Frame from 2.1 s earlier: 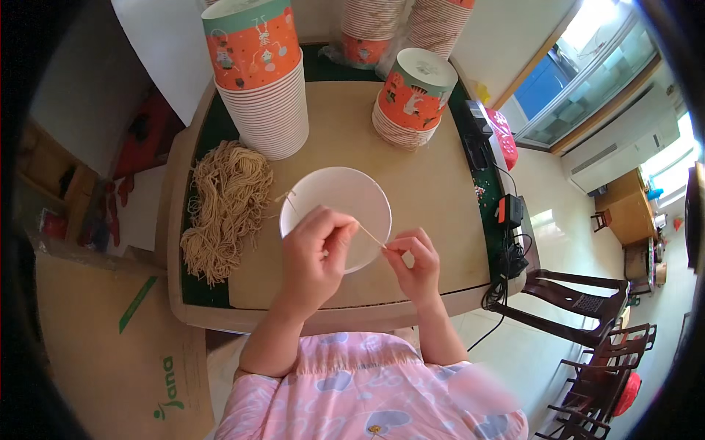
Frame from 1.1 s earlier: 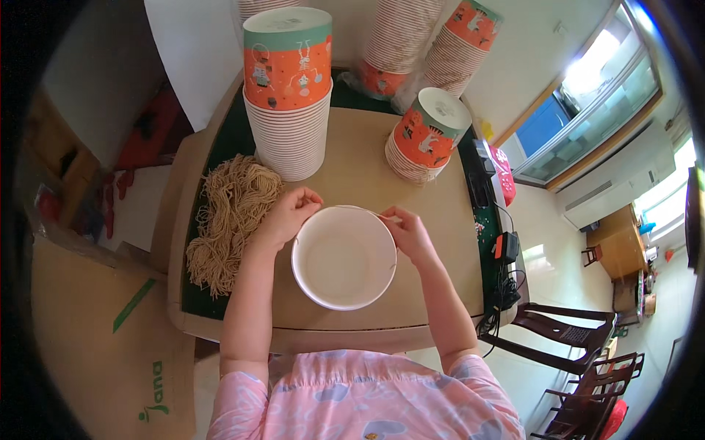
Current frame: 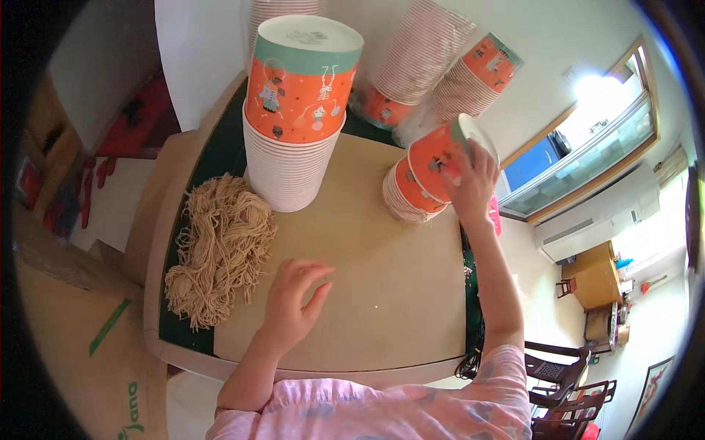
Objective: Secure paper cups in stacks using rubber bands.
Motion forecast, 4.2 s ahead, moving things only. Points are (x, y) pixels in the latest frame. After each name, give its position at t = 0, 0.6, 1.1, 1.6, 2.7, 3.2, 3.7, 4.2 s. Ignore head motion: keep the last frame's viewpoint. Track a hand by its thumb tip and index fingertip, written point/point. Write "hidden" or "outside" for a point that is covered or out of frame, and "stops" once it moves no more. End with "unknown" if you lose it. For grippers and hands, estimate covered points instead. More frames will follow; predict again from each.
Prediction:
orange and green paper cup: (449, 157) (436, 169) (437, 169) (437, 164) (438, 167) (445, 172) stops
left hand: (327, 285)/(329, 270) (343, 296)/(342, 281) (391, 227)/(385, 231) (391, 202)/(390, 208) (364, 164)/(365, 163) (325, 287)/(328, 280) (319, 305)/(324, 299) (320, 303)/(325, 300)
right hand: (447, 172)/(455, 150) (428, 191)/(425, 174) (447, 168)/(444, 161) (446, 170)/(445, 164) (446, 171)/(443, 165) (385, 331)/(376, 307) (421, 295)/(426, 269) (452, 282)/(463, 270)

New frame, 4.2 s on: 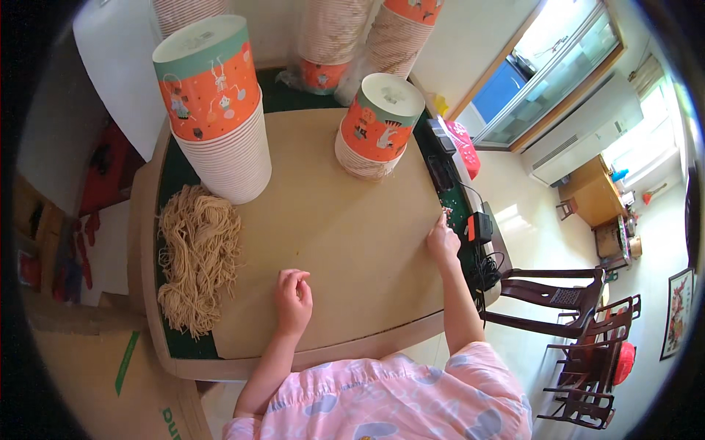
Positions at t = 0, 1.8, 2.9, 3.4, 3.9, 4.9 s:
orange and green paper cup: (208, 77) (193, 38) (319, 257) (319, 257) (319, 257) (330, 255)
tan twine string: hidden hidden hidden (289, 338) (305, 331) (322, 348)
left hand: (301, 281)/(305, 277) (137, 94)/(147, 88) (217, 287)/(212, 287) (314, 365)/(310, 359) (277, 348)/(275, 345) (285, 279)/(287, 273)
right hand: (435, 227)/(445, 213) (276, 35)/(263, 34) (379, 305)/(368, 303) (295, 342)/(290, 346) (376, 302)/(363, 310) (360, 303)/(350, 304)

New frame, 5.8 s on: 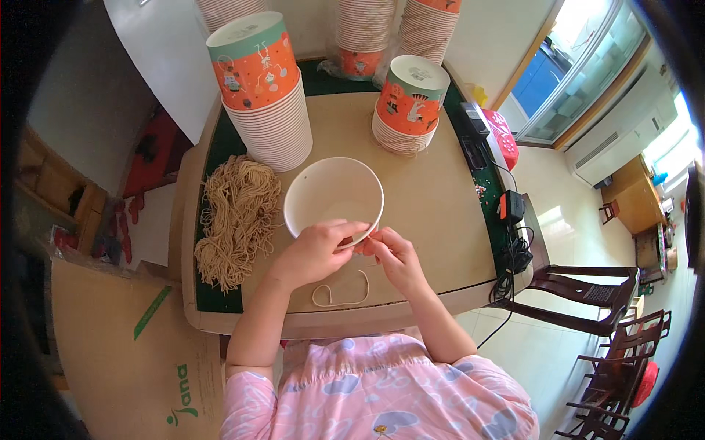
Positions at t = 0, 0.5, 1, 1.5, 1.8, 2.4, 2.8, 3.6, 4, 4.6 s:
orange and green paper cup: (334, 203) (347, 209) (345, 209) (341, 208) (341, 214) (341, 215) (339, 215) (342, 216) (342, 216) (337, 227)
tan twine string: (345, 302) (347, 303) (331, 296) (335, 290) (345, 291) (351, 288) (347, 285) (357, 280) stops
left hand: (351, 247)/(367, 225) (375, 248)/(382, 231) (376, 238)/(373, 237) (373, 229)/(371, 229) (378, 226)/(374, 199) (371, 228)/(378, 218) (387, 230)/(385, 229) (387, 232)/(383, 233) (376, 215)/(376, 223) (383, 226)/(379, 234)
right hand: (369, 244)/(360, 242) (385, 245)/(377, 243) (388, 256)/(379, 255) (377, 237)/(382, 234) (385, 228)/(389, 225) (387, 228)/(389, 228) (387, 224)/(387, 221) (395, 223)/(405, 229) (379, 236)/(385, 234) (378, 239)/(384, 236)

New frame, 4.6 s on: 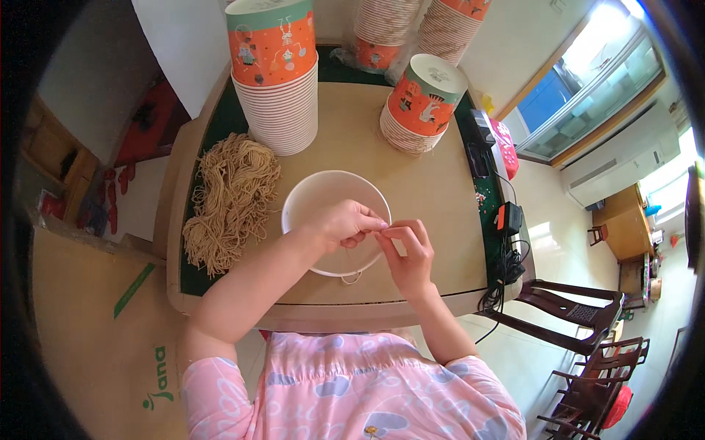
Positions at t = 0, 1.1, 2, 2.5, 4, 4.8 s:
tan twine string: (350, 280) (350, 276) (348, 283) (383, 238) (366, 238) (365, 235)
left hand: (384, 224)/(379, 232) (382, 230)/(382, 232) (386, 240)/(382, 239) (377, 240)/(377, 236) (361, 241)/(365, 216) (359, 235)/(358, 233)
right hand: (378, 236)/(385, 234) (397, 238)/(396, 238) (391, 241)/(385, 234) (387, 238)/(384, 237) (373, 244)/(377, 240) (372, 241)/(377, 237)

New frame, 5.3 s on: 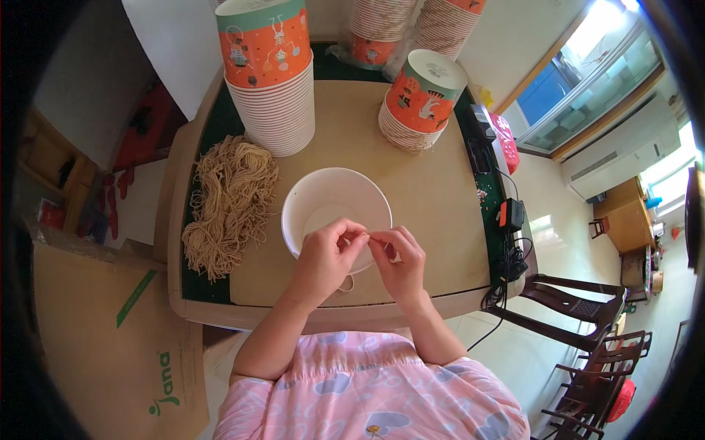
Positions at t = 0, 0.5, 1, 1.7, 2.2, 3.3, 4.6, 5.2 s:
orange and green paper cup: (336, 219) (339, 217) (339, 216) (338, 218) (336, 215) (344, 211) (315, 174) (305, 182)
tan twine string: (368, 235) (367, 237) (369, 236) (370, 235) (379, 234) (375, 226) (327, 195) (365, 213)
left hand: (362, 236)/(360, 236) (366, 232)/(362, 233) (365, 231)/(362, 233) (359, 225)/(357, 224) (375, 232)/(370, 231) (350, 224)/(360, 215) (327, 231)/(337, 190) (344, 216)/(344, 203)
right hand: (371, 242)/(373, 238) (371, 242)/(375, 240) (369, 243)/(375, 241) (376, 241)/(380, 241) (379, 238)/(382, 234) (396, 239)/(398, 235) (357, 242)/(356, 230) (437, 219)/(429, 204)

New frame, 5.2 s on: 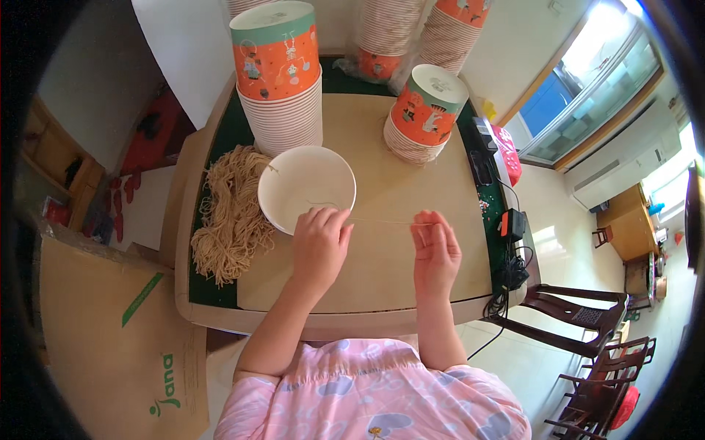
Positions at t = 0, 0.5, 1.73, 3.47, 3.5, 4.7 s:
tan twine string: (369, 222) (338, 239) (346, 244) (341, 248) (340, 247) (348, 241)
left hand: (350, 226)/(349, 213) (337, 243)/(338, 230) (360, 250)/(353, 254) (345, 219)/(350, 213) (342, 214)/(348, 208) (344, 222)/(344, 218)
right hand: (438, 228)/(431, 214) (368, 247)/(367, 229) (359, 260)/(364, 257) (357, 238)/(359, 242) (356, 237)/(358, 241) (351, 226)/(354, 219)

